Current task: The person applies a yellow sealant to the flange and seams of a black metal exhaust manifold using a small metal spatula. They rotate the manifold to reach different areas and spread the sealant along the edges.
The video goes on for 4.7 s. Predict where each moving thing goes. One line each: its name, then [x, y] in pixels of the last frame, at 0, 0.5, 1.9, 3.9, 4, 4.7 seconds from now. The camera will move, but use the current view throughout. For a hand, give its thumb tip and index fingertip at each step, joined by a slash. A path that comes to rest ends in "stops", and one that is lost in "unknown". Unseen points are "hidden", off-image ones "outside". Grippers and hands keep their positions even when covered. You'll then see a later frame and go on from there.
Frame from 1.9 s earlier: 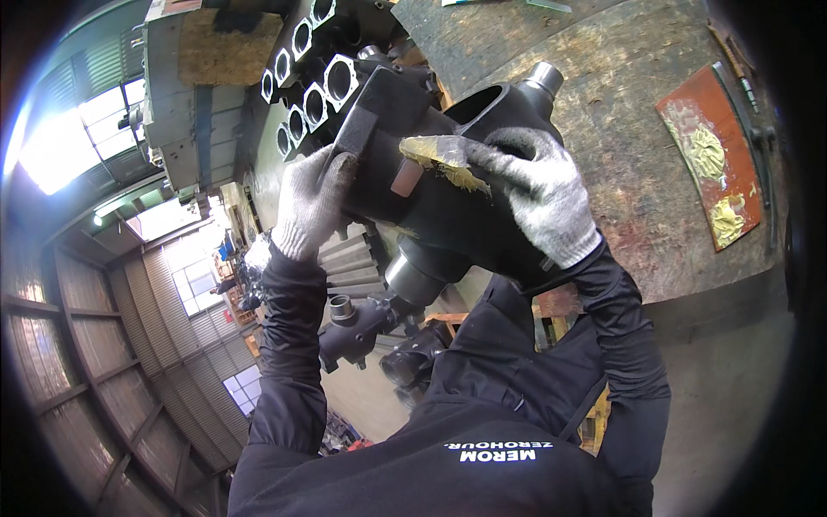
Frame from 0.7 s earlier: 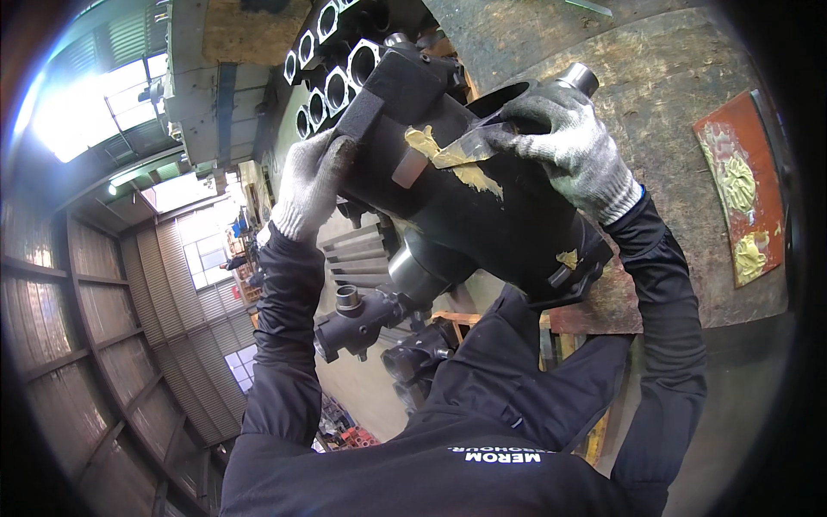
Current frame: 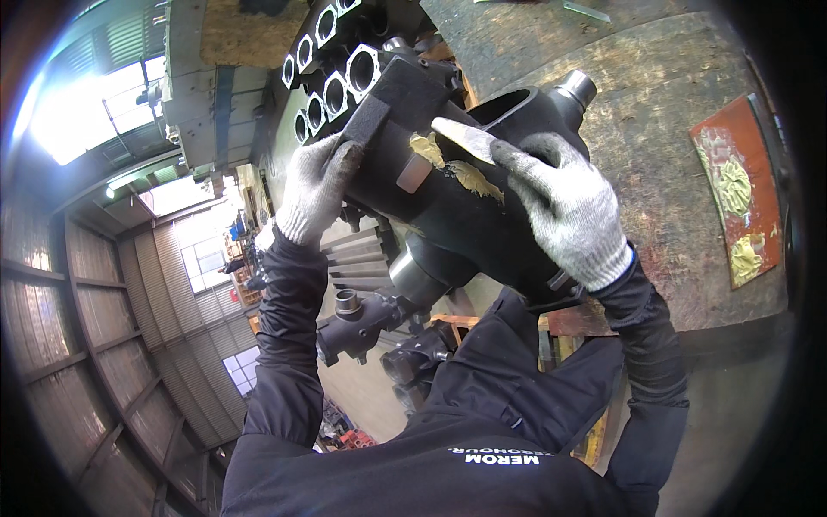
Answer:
small metal spatula: [483, 146] [478, 189] [474, 183] [482, 189] [482, 189] [471, 198]
left hand: [355, 148]/[363, 147] [365, 149]/[371, 145] [370, 145]/[375, 136] [367, 148]/[372, 144] stops
right hand: [522, 183]/[501, 148] [488, 220]/[486, 195] [482, 223]/[485, 186] [493, 232]/[493, 194] [495, 234]/[495, 199] [480, 244]/[480, 207]

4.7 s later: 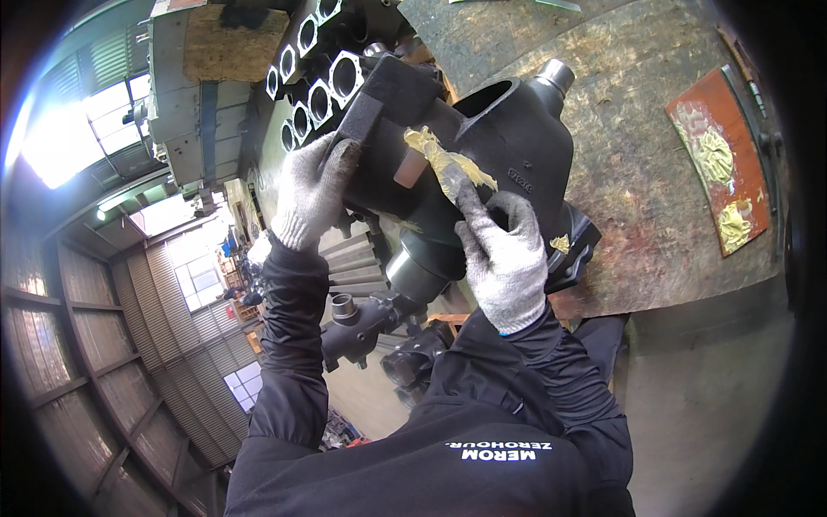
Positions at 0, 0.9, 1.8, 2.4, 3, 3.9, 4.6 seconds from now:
black metal manifold: [465, 184] [464, 185] [466, 184] [465, 181] [480, 200] [490, 262] [512, 259]
small metal spatula: [456, 185] [463, 180] [463, 190] [524, 213] [612, 267] [640, 281] [695, 266]
left hand: [350, 147]/[358, 144] [350, 147]/[358, 145] [346, 147]/[356, 147] [345, 143]/[354, 154] [327, 158]/[346, 163] [366, 312]/[390, 316] [364, 325]/[379, 312]
right hand: [468, 229]/[465, 191] [472, 221]/[468, 180] [466, 238]/[471, 196] [515, 253]/[528, 220] [602, 283]/[621, 278] [621, 291]/[624, 290] [693, 281]/[687, 272]

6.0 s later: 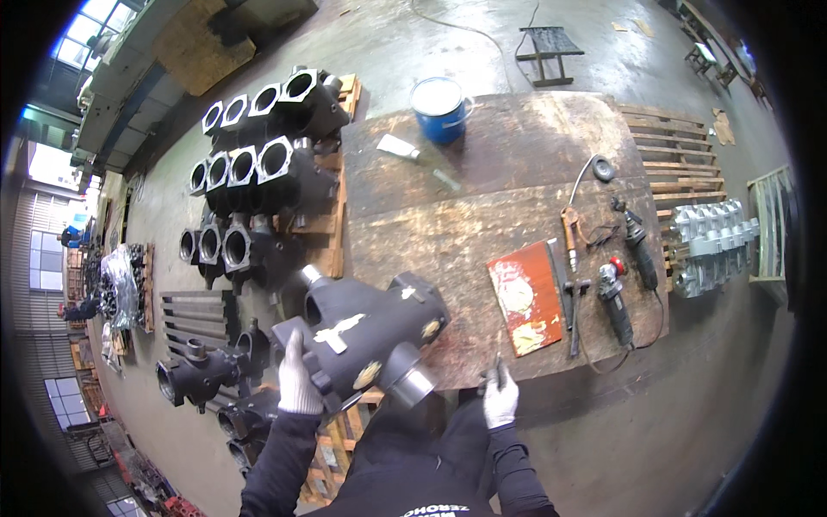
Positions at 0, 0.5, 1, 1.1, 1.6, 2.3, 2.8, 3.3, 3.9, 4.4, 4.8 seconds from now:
black metal manifold: [363, 331] [360, 342] [381, 354] [378, 352] [373, 355] [373, 354] [371, 358] [373, 354] [389, 367] [389, 363] [396, 379]
small metal spatula: [499, 364] [500, 374] [511, 348] [509, 347] [496, 344] [489, 348] [481, 349] [502, 331] [489, 282] [483, 282] [516, 318]
left hand: [295, 332]/[307, 339] [308, 362]/[315, 360] [336, 408]/[333, 409] [333, 404]/[330, 405] [340, 408]/[332, 396] [344, 412]/[334, 397] [350, 415]/[339, 400] [385, 422]/[369, 399] [385, 451]/[382, 428] [351, 406]/[356, 398] [390, 441]/[385, 422]
right hand: [490, 371]/[497, 360] [494, 387]/[488, 383] [507, 365]/[509, 355] [505, 362]/[508, 353] [493, 354]/[488, 356] [486, 366]/[493, 346] [480, 364]/[489, 347] [484, 352]/[499, 332] [490, 279]/[477, 276] [482, 281]/[469, 280] [516, 317]/[499, 317]

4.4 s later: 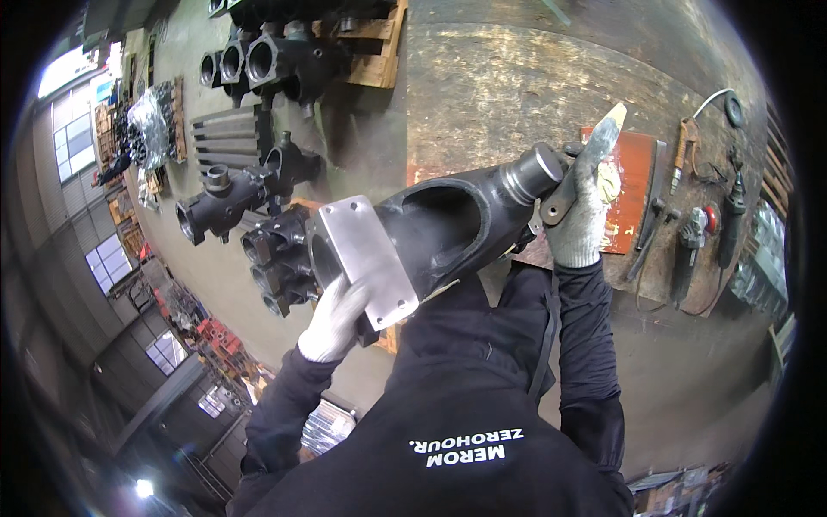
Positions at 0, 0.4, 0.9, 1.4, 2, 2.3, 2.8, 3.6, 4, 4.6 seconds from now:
black metal manifold: [433, 237] [438, 256] [422, 271] [426, 233] [450, 250] [445, 239] [435, 216] [425, 227] [435, 243] [435, 259]
small metal spatula: [585, 163] [608, 230] [573, 302] [568, 324] [557, 341] [558, 334] [570, 282] [571, 274] [575, 265] [555, 227]
left hand: [370, 290]/[381, 269] [410, 341]/[410, 307] [382, 319]/[380, 303] [387, 303]/[380, 278] [414, 344]/[413, 311] [400, 321]/[401, 291] [363, 277]/[355, 254] [342, 282]/[336, 267] [372, 322]/[380, 299] [383, 346]/[388, 319]
right hand: [586, 162]/[567, 150] [609, 230]/[588, 216] [584, 297]/[563, 290] [582, 321]/[565, 314] [564, 338]/[551, 338] [561, 332]/[546, 328] [561, 278]/[553, 273] [562, 273]/[553, 270] [562, 263]/[554, 258] [529, 236]/[541, 229]

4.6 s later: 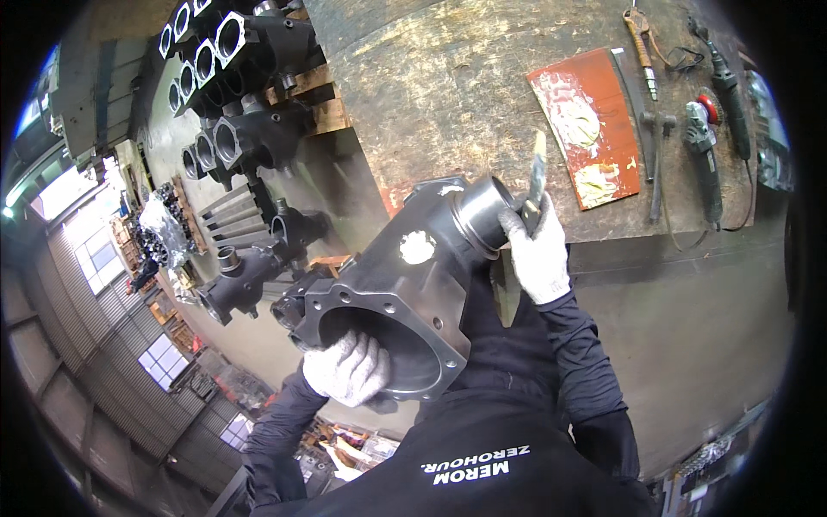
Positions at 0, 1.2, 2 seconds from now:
black metal manifold: [407, 274] [462, 251] [454, 248]
small metal spatula: [534, 191] [625, 200] [650, 167]
left hand: [384, 379]/[378, 350] [360, 266]/[369, 254] [345, 255]/[354, 250]
right hand: [505, 213]/[522, 200] [589, 233]/[591, 226] [636, 186]/[657, 178]

